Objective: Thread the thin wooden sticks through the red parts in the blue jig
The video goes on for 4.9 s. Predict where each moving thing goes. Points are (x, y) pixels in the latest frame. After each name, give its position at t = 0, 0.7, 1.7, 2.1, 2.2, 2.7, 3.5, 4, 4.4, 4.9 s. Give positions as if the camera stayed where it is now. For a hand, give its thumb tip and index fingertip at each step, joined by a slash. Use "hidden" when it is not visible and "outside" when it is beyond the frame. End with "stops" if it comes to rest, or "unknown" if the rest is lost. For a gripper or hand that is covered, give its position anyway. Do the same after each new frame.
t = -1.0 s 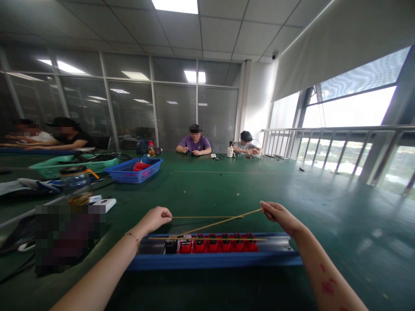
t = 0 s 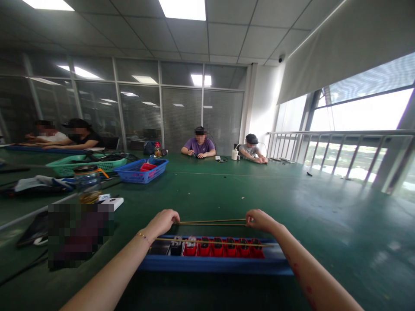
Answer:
thin wooden stick: (213, 225) (217, 224) (219, 224) (216, 225) (217, 225) (219, 218) (217, 239) (217, 239) (216, 236) (214, 201)
thin wooden stick: (214, 221) (217, 224) (219, 224) (216, 225) (217, 225) (219, 218) (217, 240) stops
thin wooden stick: (213, 242) (218, 243) (219, 225) (216, 225) (216, 225) (219, 218) (217, 241) (217, 241) (215, 242) (213, 243)
left hand: (173, 221)/(180, 223) (187, 243)/(188, 243) (193, 223)/(196, 221) (180, 225)/(187, 225) (181, 225)/(187, 226) (182, 218)/(188, 218) (180, 236)/(178, 237) (178, 235)/(174, 239) (177, 233)/(173, 237) (174, 204)/(175, 204)
right hand: (249, 224)/(249, 225) (249, 226)/(248, 225) (248, 226)/(246, 225) (251, 225)/(246, 226) (252, 227)/(246, 225) (258, 223)/(255, 222) (262, 244)/(259, 241) (261, 242)/(259, 239) (262, 242)/(259, 237) (265, 244)/(263, 238)

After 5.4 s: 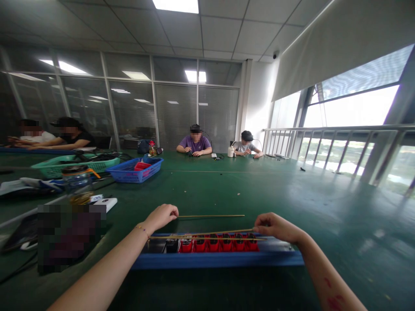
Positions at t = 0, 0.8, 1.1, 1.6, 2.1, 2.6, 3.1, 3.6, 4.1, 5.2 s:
thin wooden stick: (211, 216) (211, 218) (211, 220) (208, 219) (209, 218) (213, 220) (210, 220) (211, 208) (213, 225) (211, 235)
thin wooden stick: (213, 232) (214, 220) (211, 218) (208, 217) (209, 220) (213, 221) (210, 220) (211, 208) (213, 227) (211, 237)
thin wooden stick: (209, 238) (209, 238) (209, 238) (210, 238) (207, 216) (213, 219) (210, 220) (211, 208) (213, 228) (212, 238)
left hand: (177, 217)/(178, 218) (177, 216)/(178, 218) (182, 216)/(181, 219) (177, 236)/(175, 240) (172, 214)/(171, 218) (184, 221)/(185, 221) (173, 219)/(180, 221) (175, 212)/(177, 212) (176, 222)/(177, 223) (172, 232)/(172, 235)
right hand: (256, 230)/(257, 233) (249, 220)/(252, 222) (243, 220)/(243, 219) (243, 219)/(239, 219) (243, 214)/(238, 214) (241, 219)/(239, 220) (243, 218)/(239, 219) (247, 212)/(243, 211) (254, 225)/(249, 224) (251, 232)/(249, 234)

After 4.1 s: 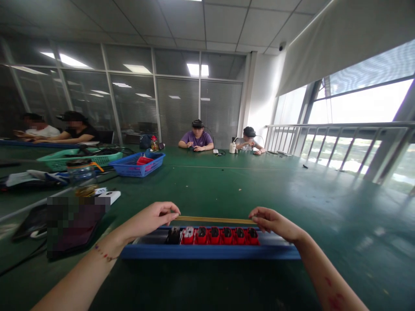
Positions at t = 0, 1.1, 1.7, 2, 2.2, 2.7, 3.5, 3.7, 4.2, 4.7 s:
thin wooden stick: (215, 219) (213, 228) (212, 226) (212, 223) (211, 214) (209, 207) (213, 213) (214, 214) (212, 214) (209, 216)
thin wooden stick: (215, 220) (213, 230) (212, 229) (211, 228) (211, 228) (213, 228) (228, 205) (229, 213) (213, 213) (209, 215)
thin wooden stick: (215, 222) (214, 232) (211, 231) stops
left hand: (179, 215)/(179, 216) (175, 224)/(175, 227) (173, 223)/(170, 227) (174, 216)/(174, 218) (169, 205)/(172, 203) (176, 203)/(175, 205) (179, 212)/(181, 214) (179, 212)/(181, 214) (181, 210)/(180, 214) (184, 206)/(183, 210)
right hand: (256, 219)/(251, 219) (253, 226)/(251, 228) (253, 226)/(251, 228) (254, 226)/(251, 228) (254, 226)/(252, 228) (259, 232)/(259, 232) (274, 199)/(273, 209) (268, 203)/(269, 212) (245, 215)/(247, 215) (243, 216)/(241, 215)

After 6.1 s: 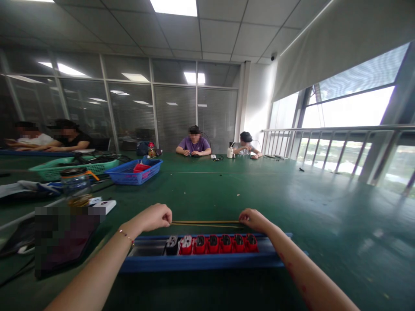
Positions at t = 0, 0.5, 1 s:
left hand: (170, 224)/(171, 225) (174, 223)/(180, 222) (174, 223)/(177, 225)

